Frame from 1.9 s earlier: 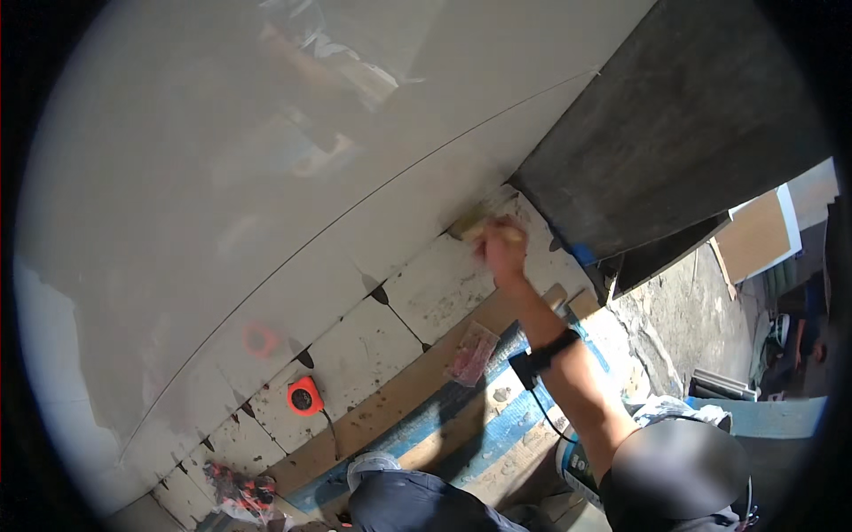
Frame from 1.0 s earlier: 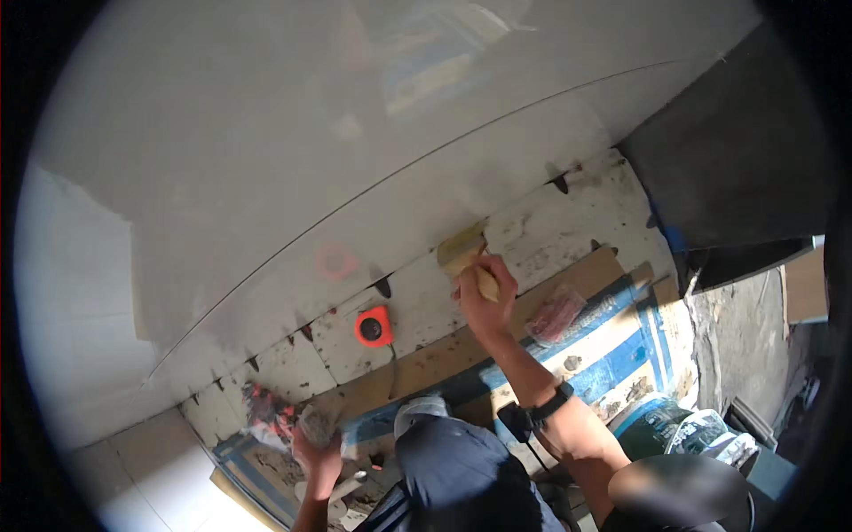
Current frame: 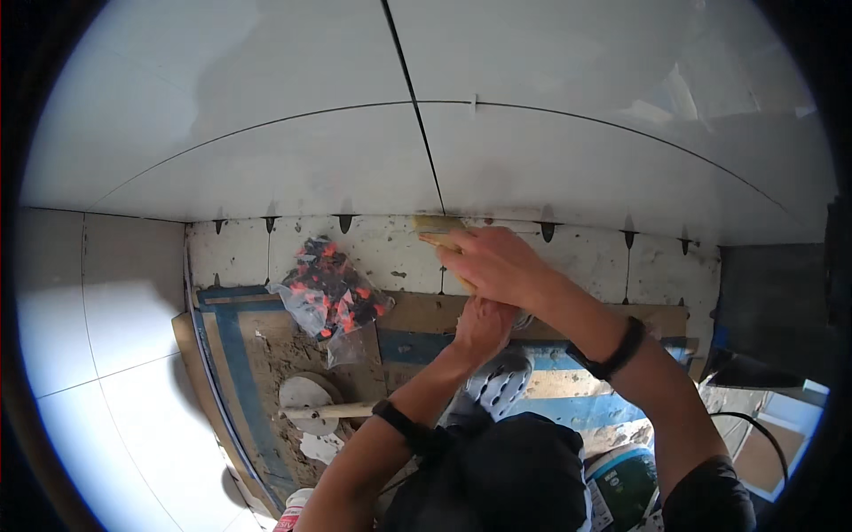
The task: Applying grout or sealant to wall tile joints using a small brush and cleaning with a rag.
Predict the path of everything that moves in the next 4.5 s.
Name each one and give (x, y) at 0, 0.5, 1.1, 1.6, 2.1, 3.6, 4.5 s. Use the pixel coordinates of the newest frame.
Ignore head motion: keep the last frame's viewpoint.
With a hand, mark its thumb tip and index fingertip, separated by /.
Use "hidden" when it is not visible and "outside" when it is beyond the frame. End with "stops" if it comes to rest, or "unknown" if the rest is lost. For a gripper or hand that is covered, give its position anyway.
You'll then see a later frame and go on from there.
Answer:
wooden-handled paint brush: (443, 241) (421, 231) (427, 234) (426, 237) (474, 244) (687, 299) (711, 352)
dirty gray rag: (516, 321) (507, 326) (495, 333) (492, 334) (493, 332) (497, 232) (629, 237)
orange tape measure: hidden hidden hidden hidden (470, 300) (539, 334) (539, 334)
left hand: (502, 319)/(512, 293) (488, 328)/(496, 297) (482, 336)/(493, 302) (481, 333)/(489, 308) (477, 337)/(490, 306) (503, 251)/(497, 227) (626, 258)/(637, 245)
right hand: (468, 272)/(458, 257) (410, 273)/(418, 269) (442, 275)/(446, 269) (441, 278)/(446, 272) (474, 281)/(478, 272) (697, 291)/(693, 293) (714, 355)/(712, 352)

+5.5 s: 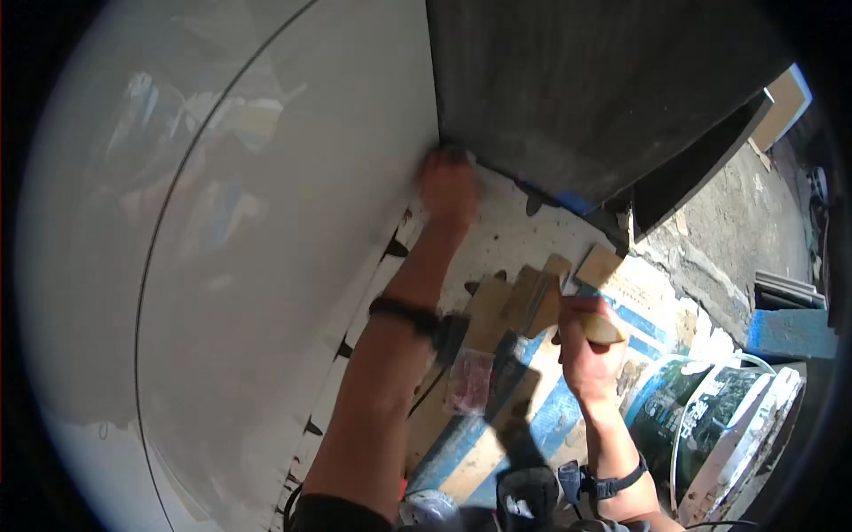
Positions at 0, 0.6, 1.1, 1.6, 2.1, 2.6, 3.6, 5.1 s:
wooden-handled paint brush: (556, 310) (567, 293) (565, 295) (558, 293) (555, 295) (548, 312) (538, 309) (473, 203)
dirty gray rag: (454, 157) (453, 204) (455, 157) (444, 156) (441, 183) (422, 221) (425, 207) (410, 297)
left hand: (465, 178)/(463, 166) (473, 208)/(478, 197) (465, 181)/(470, 170) (461, 176)/(459, 173) (458, 203)/(455, 197) (429, 241)/(425, 224) (443, 227)/(441, 218) (415, 315)/(411, 299)
right hand: (565, 315)/(564, 309) (573, 297)/(572, 289) (575, 299)/(575, 290) (563, 298)/(563, 289) (565, 298)/(565, 287) (559, 314)/(559, 303) (548, 316)/(546, 306) (426, 220)/(426, 213)

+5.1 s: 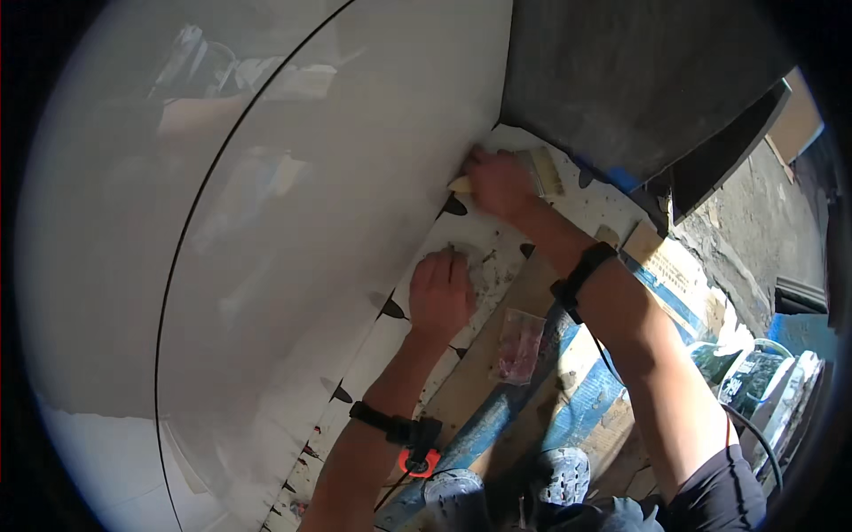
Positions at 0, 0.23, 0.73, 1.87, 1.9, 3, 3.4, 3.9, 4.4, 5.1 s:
wooden-handled paint brush: (524, 170) (548, 152) (569, 195) (590, 215) (586, 217) (450, 389) (398, 412) (403, 413) (403, 415) (408, 424)
dirty gray rag: (459, 257) (463, 256) (463, 248) (462, 208) (456, 222) (334, 417) (339, 423) (365, 450) (375, 460) (347, 454)
left hand: (462, 276)/(461, 259) (468, 273)/(465, 255) (467, 263)/(464, 246) (487, 215)/(478, 199) (476, 233)/(468, 216) (332, 414)/(332, 418) (339, 420)/(340, 421) (315, 433)/(318, 433) (339, 441)/(338, 443) (313, 444)/(312, 445)
right hand: (477, 183)/(477, 176) (507, 158)/(497, 146) (505, 193)/(515, 183) (554, 213)/(576, 232) (549, 217)/(572, 237) (414, 390)/(447, 388) (372, 420)/(402, 414) (378, 417)/(407, 413) (378, 418)/(405, 416) (384, 427)/(412, 425)

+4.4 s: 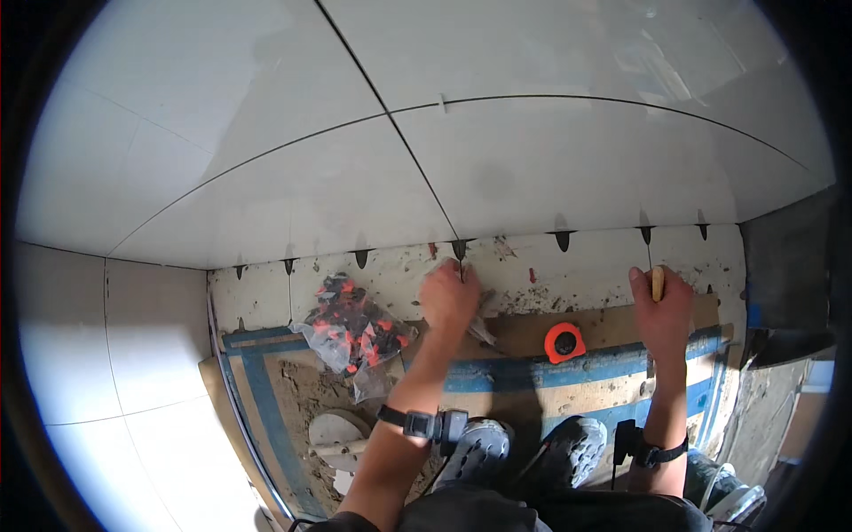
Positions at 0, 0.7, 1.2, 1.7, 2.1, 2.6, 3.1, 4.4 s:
wooden-handled paint brush: (658, 285) (658, 293) (674, 298) (661, 291) (668, 297) (671, 296) (668, 294) (632, 293)
dirty gray rag: (475, 315) (447, 287) (359, 324) (278, 356) (264, 280) (552, 243) (301, 271) (375, 260)
clear bag of red and black tile levelers: (353, 330) (353, 330) (353, 330) (328, 393) (291, 372) stops
left hand: (469, 270)/(457, 270) (432, 249)/(422, 249) (452, 295)/(428, 278) (329, 372)/(306, 368) (251, 263)/(251, 271) (575, 264)/(569, 251) (310, 278)/(306, 271) (395, 271)/(396, 263)
right hand: (634, 272)/(645, 289) (638, 281)/(648, 298) (651, 283)/(663, 305) (638, 276)/(652, 299) (643, 283)/(658, 306) (639, 284)/(653, 305) (642, 274)/(654, 301) (674, 254)/(648, 260)

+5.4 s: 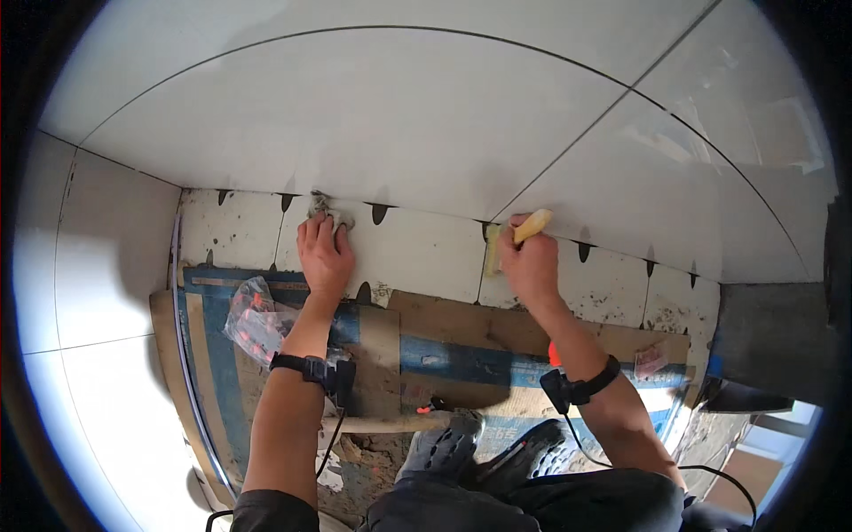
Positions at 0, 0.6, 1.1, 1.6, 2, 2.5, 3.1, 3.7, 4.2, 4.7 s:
wooden-handled paint brush: (513, 238) (505, 237) (516, 234) (512, 234) (503, 241) (631, 276) (685, 304) (715, 344) (657, 317) (704, 382)
dirty gray rag: (329, 215) (330, 216) (330, 221) (328, 214) (326, 215) (557, 237) (488, 228) (638, 315) (488, 229) (697, 296)
left hand: (338, 228)/(331, 217) (342, 225)/(334, 215) (342, 234)/(335, 223) (343, 228)/(335, 217) (338, 227)/(332, 219) (568, 266)/(568, 245) (504, 248)/(496, 237) (645, 289)/(647, 285) (487, 245)/(479, 218) (696, 296)/(700, 293)
right hand: (506, 229)/(512, 221) (519, 249)/(512, 236) (502, 240)/(505, 232) (502, 223)/(504, 219) (494, 235)/(497, 232) (634, 263)/(633, 252) (694, 291)/(693, 281) (728, 337)/(729, 328) (660, 308)/(658, 300) (717, 385)/(720, 373)

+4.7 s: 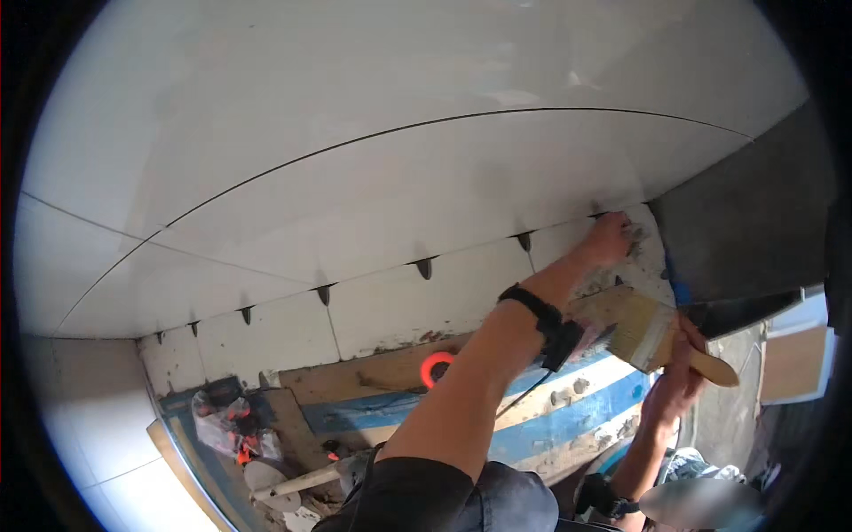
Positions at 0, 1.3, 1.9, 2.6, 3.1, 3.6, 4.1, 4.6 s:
wooden-handled paint brush: (663, 342) (415, 415) (220, 367) (245, 502) (289, 469) (162, 407) (139, 345) (148, 348)
dirty gray rag: (630, 235) (167, 399) (177, 327) (176, 330) (174, 331) (182, 403) (189, 404) (189, 401)
left hand: (626, 237)/(632, 230) (150, 383)/(155, 390) (162, 324)/(163, 323) (162, 327)/(163, 326) (160, 327)/(162, 325) (159, 379)/(173, 390) (189, 401)/(186, 408) (190, 398)/(187, 405)
right hand: (681, 339)/(684, 321) (436, 421)/(433, 406) (230, 371)/(227, 348) (252, 489)/(254, 470) (301, 454)/(310, 444) (162, 389)/(169, 383) (141, 349)/(133, 342) (145, 340)/(144, 338)

